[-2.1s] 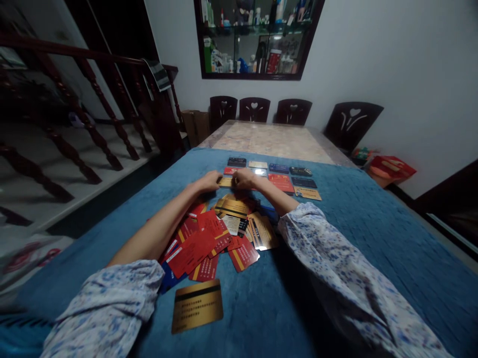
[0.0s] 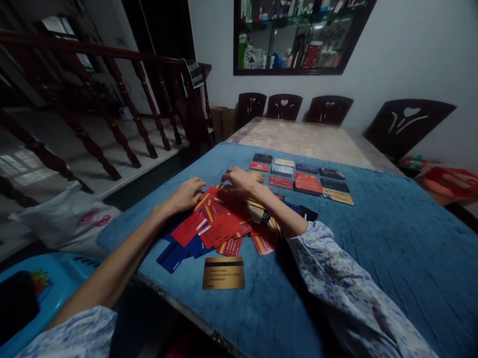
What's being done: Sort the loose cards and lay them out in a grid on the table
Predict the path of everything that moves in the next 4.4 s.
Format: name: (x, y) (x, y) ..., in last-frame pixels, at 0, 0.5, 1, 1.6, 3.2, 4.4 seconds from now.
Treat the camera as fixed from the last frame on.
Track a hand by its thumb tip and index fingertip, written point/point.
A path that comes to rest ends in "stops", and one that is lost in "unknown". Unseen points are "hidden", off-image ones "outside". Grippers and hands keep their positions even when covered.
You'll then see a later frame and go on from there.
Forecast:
small bunch of red cards: (208, 194) (199, 199) (202, 200) (213, 195) (214, 195) (214, 189)
left hand: (202, 194)/(209, 190) (191, 204)/(197, 203) (197, 203)/(203, 205) (207, 198)/(211, 201) (212, 200)/(213, 202) (203, 192)/(212, 188)
right hand: (226, 188)/(222, 183) (209, 196)/(203, 196) (212, 202)/(206, 202) (222, 196)/(217, 197) (222, 195)/(218, 195) (227, 184)/(223, 186)

